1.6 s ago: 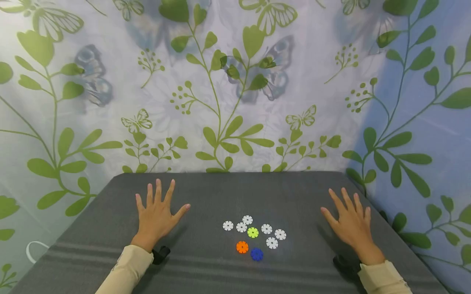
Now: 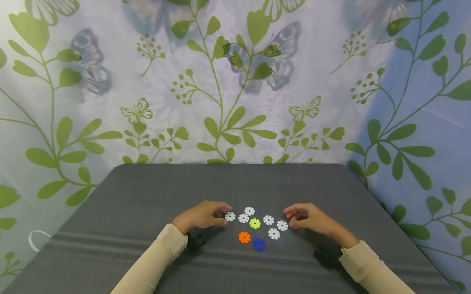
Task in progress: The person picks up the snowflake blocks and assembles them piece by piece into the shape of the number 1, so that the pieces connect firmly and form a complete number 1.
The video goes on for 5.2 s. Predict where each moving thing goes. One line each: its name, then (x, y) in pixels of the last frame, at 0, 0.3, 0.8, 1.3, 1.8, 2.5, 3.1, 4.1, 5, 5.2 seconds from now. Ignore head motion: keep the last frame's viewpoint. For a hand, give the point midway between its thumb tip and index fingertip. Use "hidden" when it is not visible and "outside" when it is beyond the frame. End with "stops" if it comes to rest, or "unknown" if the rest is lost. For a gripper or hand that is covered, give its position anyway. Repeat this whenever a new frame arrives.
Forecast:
white snowflake block: (230, 216) (230, 216) (229, 216) (232, 211) (244, 208) (253, 206) (256, 207) (259, 210) (261, 214) (262, 214)
white snowflake block: (282, 225) (282, 225) (283, 226) (284, 219) (282, 213) (274, 208) (270, 209) (268, 210) (267, 214) (268, 214)
left hand: (233, 218) (236, 219) (233, 222) (238, 215) (249, 209) (256, 208) (259, 210) (262, 213) (265, 217) (265, 218)
right hand: (289, 220) (287, 225) (289, 229) (290, 220) (286, 214) (279, 210) (275, 208) (272, 211) stops

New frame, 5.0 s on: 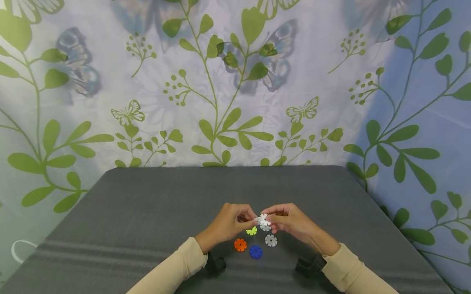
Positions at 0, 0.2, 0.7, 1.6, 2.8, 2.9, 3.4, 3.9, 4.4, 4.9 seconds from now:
white snowflake block: (258, 220) (258, 221) (254, 215) (248, 219) (240, 210) (240, 211) (241, 212) (243, 214) (245, 218) (247, 220)
white snowflake block: (264, 220) (265, 220) (262, 216) (258, 216) (248, 209) (249, 209) (250, 210) (251, 212) (254, 215) (257, 217)
white snowflake block: (271, 240) (271, 240) (271, 240) (271, 240) (271, 240) (271, 239) (271, 235) (270, 226) (269, 216) (268, 214)
left hand: (261, 224) (261, 225) (258, 219) (263, 219) (254, 211) (254, 211) (255, 212) (257, 215) (260, 219) (262, 220)
right hand: (267, 218) (267, 219) (265, 215) (265, 213) (273, 241) (274, 241) (274, 236) (272, 227) (272, 216) (271, 213)

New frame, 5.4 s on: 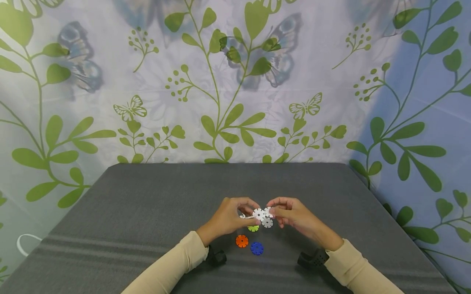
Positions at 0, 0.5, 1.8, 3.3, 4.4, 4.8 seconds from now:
white snowflake block: (249, 216) (249, 217) (248, 216) (241, 213) stops
white snowflake block: (258, 214) (259, 214) (257, 212) (249, 211) stops
white snowflake block: (269, 212) (268, 211) (265, 210) (258, 210) (255, 208) (255, 209)
right hand: (271, 211) (271, 209) (269, 209) (271, 210) (272, 224) (273, 220)

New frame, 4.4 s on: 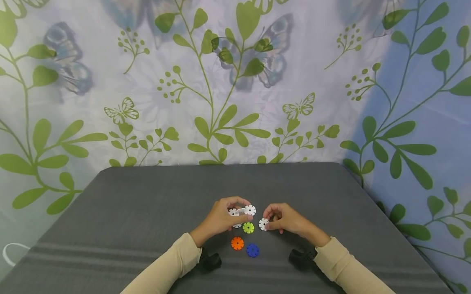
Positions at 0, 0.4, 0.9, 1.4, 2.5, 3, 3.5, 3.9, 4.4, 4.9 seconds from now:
white snowflake block: (263, 224) (264, 219) (263, 213) (261, 211) (260, 210) (258, 207) (255, 209) (251, 207) stops
right hand: (267, 225) (268, 221) (267, 214) (265, 211) (263, 210) (262, 208) (260, 210) (261, 215) (256, 249) (259, 243)

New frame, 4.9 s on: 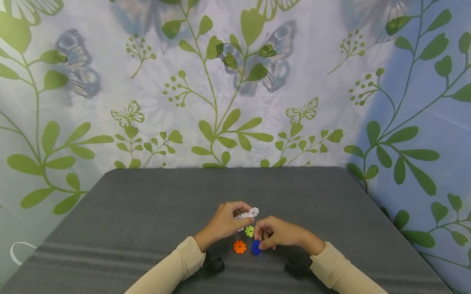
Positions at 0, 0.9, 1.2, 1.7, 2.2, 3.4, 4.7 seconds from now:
white snowflake block: (244, 216) (243, 214) (244, 215) (242, 215) (242, 216) (238, 215) (231, 210)
white snowflake block: (249, 215) (249, 214) (250, 214) (248, 214) (248, 214) (243, 214) (236, 208)
white snowflake block: (254, 212) (254, 212) (255, 213) (253, 211) (253, 213) (247, 213) (240, 206)
blue snowflake block: (257, 247) (263, 210) (262, 209) (260, 210) (260, 213) (253, 211) (246, 204)
left hand: (257, 218) (256, 217) (256, 218) (255, 217) (255, 219) (256, 213) (250, 205)
right hand: (261, 246) (268, 207) (266, 207) (263, 209) (262, 210) (260, 210) (254, 231)

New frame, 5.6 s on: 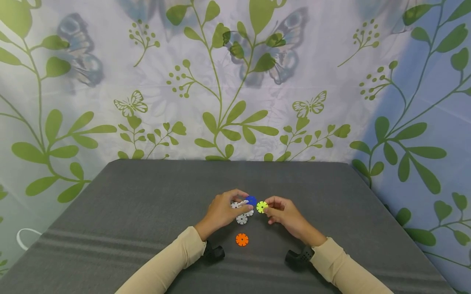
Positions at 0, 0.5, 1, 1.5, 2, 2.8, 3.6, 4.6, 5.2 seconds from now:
white snowflake block: (245, 202) (247, 205) (248, 207) (250, 208) (252, 209) (250, 208) (245, 209) hidden hidden
blue snowflake block: (251, 201) (253, 204) (255, 206) (257, 207) (259, 208) (256, 206) (251, 207) (238, 196) (240, 198)
lime green snowflake block: (262, 207) (265, 203) (265, 203) (265, 203) (267, 203) (264, 201) (258, 204) (245, 193) (246, 195)
left hand: (254, 202) (256, 206) (258, 208) (260, 210) (262, 211) (260, 209) (260, 209) (248, 198) (249, 200)
right hand: (266, 210) (269, 204) (269, 203) (268, 205) (270, 204) (266, 203) (264, 208) (247, 233) (246, 242)

